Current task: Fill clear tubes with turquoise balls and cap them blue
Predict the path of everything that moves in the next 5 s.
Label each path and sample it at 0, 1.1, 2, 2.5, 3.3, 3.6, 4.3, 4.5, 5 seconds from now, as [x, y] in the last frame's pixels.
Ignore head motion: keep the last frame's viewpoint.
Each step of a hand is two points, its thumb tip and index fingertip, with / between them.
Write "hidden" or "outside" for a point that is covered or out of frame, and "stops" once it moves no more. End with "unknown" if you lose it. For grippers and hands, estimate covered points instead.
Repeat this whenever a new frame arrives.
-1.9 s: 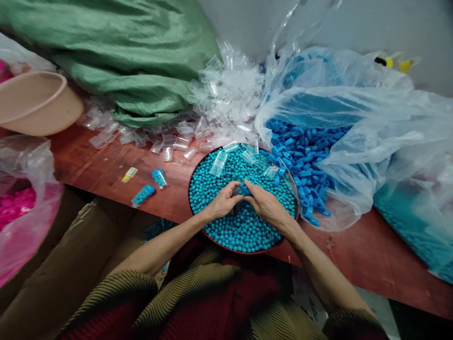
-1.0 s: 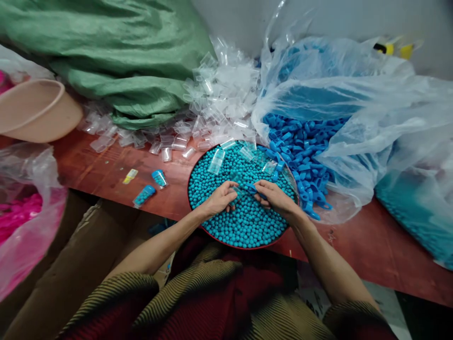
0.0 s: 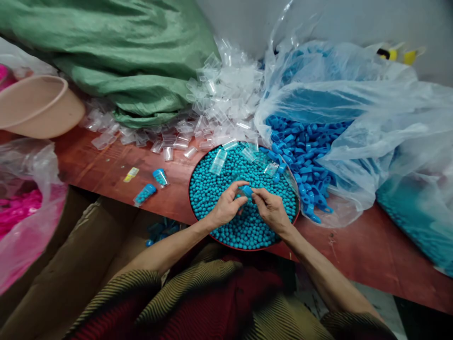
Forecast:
clear plastic tube: [241, 194] [241, 194] [195, 185] [151, 199] stops
blue plastic cap: [247, 190] [243, 188] [200, 179] [160, 190] stops
clear plastic tube: hidden hidden hidden [233, 182] [236, 185] [235, 185] [238, 187] [238, 188] [237, 191]
blue plastic cap: hidden hidden hidden [281, 171] [258, 187] [255, 186] [245, 184] [248, 183] [242, 187]
left hand: [247, 199]/[249, 184] [245, 198]/[246, 181] [202, 187]/[202, 177] [233, 189]/[233, 179] [238, 189]/[236, 187] [239, 186]/[238, 184] [244, 193]/[245, 183] stops
right hand: [251, 195]/[247, 197] [240, 205]/[241, 181] [234, 204]/[235, 187] [278, 176]/[276, 176] [253, 186]/[252, 178] [254, 190]/[253, 183] [247, 188]/[240, 180] [249, 190]/[242, 181] [247, 191]/[240, 187]

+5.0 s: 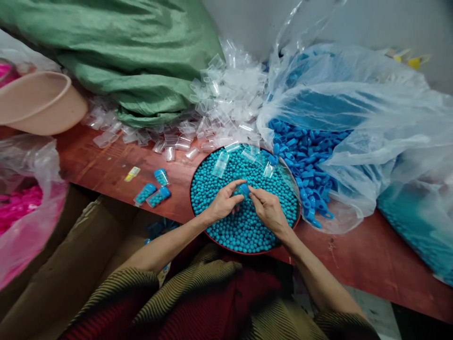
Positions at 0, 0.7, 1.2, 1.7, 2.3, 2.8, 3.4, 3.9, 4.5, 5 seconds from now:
clear plastic tube: [239, 193] [239, 194] [243, 200] [204, 191] [172, 200] stops
blue plastic cap: [244, 189] [245, 191] [245, 192] [210, 187] [162, 207] stops
clear plastic tube: hidden hidden hidden hidden [238, 182] [239, 185] [237, 185] [240, 186] [240, 189] [239, 193]
blue plastic cap: hidden hidden hidden hidden [273, 156] [255, 179] [256, 189] [247, 183] [248, 187] [244, 189]
left hand: [244, 197]/[246, 182] [247, 198]/[245, 186] [248, 198]/[249, 187] [210, 193]/[211, 182] [243, 187]/[241, 180] [241, 187]/[241, 183] [243, 188]/[240, 185] [244, 190]/[244, 185] [245, 193]/[246, 184] [246, 196]/[248, 184]
right hand: [249, 194]/[241, 189] [246, 196]/[243, 183] [233, 209]/[243, 183] [231, 209]/[232, 189] [270, 158]/[274, 153] [262, 188]/[256, 176] [259, 196]/[251, 191] [250, 184]/[244, 179] [251, 191]/[247, 185] [250, 193]/[245, 192]

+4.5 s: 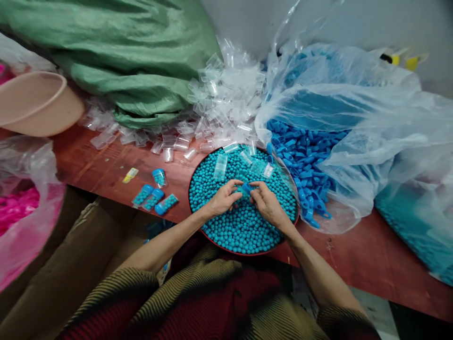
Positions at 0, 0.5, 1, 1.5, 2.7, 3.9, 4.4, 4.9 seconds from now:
clear plastic tube: [239, 191] [238, 195] [235, 197] [240, 200] [166, 191] stops
blue plastic cap: [246, 188] [243, 191] [241, 194] [243, 193] [169, 183] stops
blue plastic cap: hidden hidden hidden hidden [270, 151] [254, 186] [245, 183] [243, 185]
left hand: [243, 195]/[245, 185] [245, 197]/[247, 185] [243, 199]/[242, 191] [246, 200]/[246, 185] [235, 185]/[234, 175] [242, 186]/[241, 183] [245, 189]/[244, 179] [247, 190]/[247, 178]
right hand: [250, 192]/[246, 186] [248, 194]/[244, 193] [256, 194]/[251, 188] [230, 215]/[242, 181] [270, 158]/[271, 157] [260, 194]/[259, 187] [254, 185]/[250, 185] [252, 191]/[244, 185]

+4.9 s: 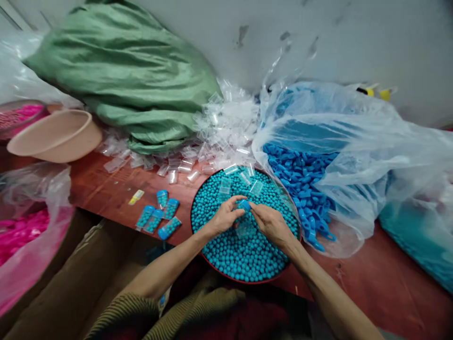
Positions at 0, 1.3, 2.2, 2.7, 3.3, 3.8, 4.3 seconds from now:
clear plastic tube: [239, 208] [244, 215] [176, 209] stops
blue plastic cap: [244, 205] [245, 207] [182, 202] stops
blue plastic cap: hidden hidden hidden hidden hidden [305, 196] [294, 199]
left hand: [247, 211]/[248, 198] [250, 214]/[250, 203] [207, 203]/[209, 195] [243, 200]/[244, 193] [244, 197]/[243, 196] [244, 201]/[244, 195] [245, 202]/[245, 196]
right hand: [252, 211]/[245, 205] [235, 227]/[244, 197] [256, 204]/[251, 199] [246, 200]/[245, 194] [292, 195]/[298, 193] [306, 192]/[300, 188] [298, 204]/[295, 198]

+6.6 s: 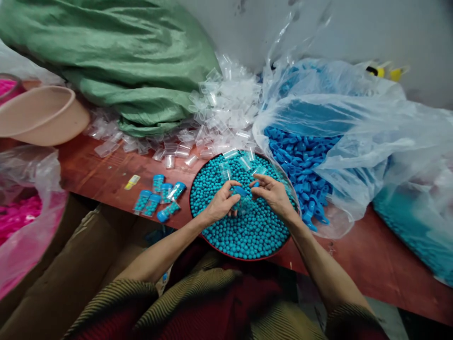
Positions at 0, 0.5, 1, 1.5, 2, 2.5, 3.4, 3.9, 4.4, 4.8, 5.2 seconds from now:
clear plastic tube: [235, 196] [241, 200] [177, 187] [166, 196] stops
blue plastic cap: [239, 191] [241, 190] [182, 180] [170, 188] stops
clear plastic tube: hidden hidden [227, 174] [227, 173] hidden hidden [237, 185] [242, 185] [236, 188] [239, 197] [236, 192]
clear plastic tube: [245, 208] [245, 208] [245, 208] [238, 201] hidden hidden [237, 197] [242, 198] [239, 203] hidden hidden
left hand: [243, 195]/[242, 187] [246, 195]/[246, 186] [183, 183]/[182, 173] [222, 176]/[222, 161] unknown
right hand: [251, 187]/[249, 176] [230, 208]/[241, 181] [258, 200]/[257, 188] [240, 200]/[238, 196] [233, 176]/[236, 172] [240, 190]/[246, 193] [244, 198]/[245, 193] [243, 204]/[241, 199] [247, 207]/[240, 206] [244, 204]/[241, 204] [249, 169]/[244, 164]

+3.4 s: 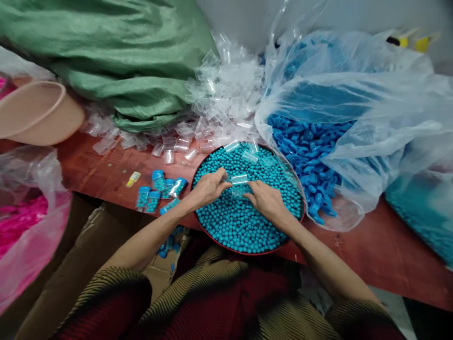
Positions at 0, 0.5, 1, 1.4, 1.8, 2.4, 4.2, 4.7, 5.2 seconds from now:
clear plastic tube: [239, 179] [245, 178] [238, 182] [242, 191] [239, 187] [233, 180] hidden hidden hidden
left hand: [231, 185]/[227, 182] [243, 186]/[245, 177] [234, 190]/[242, 176] [243, 199]/[243, 184] [239, 198]/[238, 185] [239, 193]/[238, 176] unknown
right hand: [247, 192]/[248, 187] [246, 198]/[244, 193] [250, 201]/[243, 200] [246, 198]/[244, 199] [251, 161]/[246, 156] [239, 182]/[236, 174] [237, 191]/[239, 170] [272, 165]/[268, 158] [253, 162]/[248, 165]

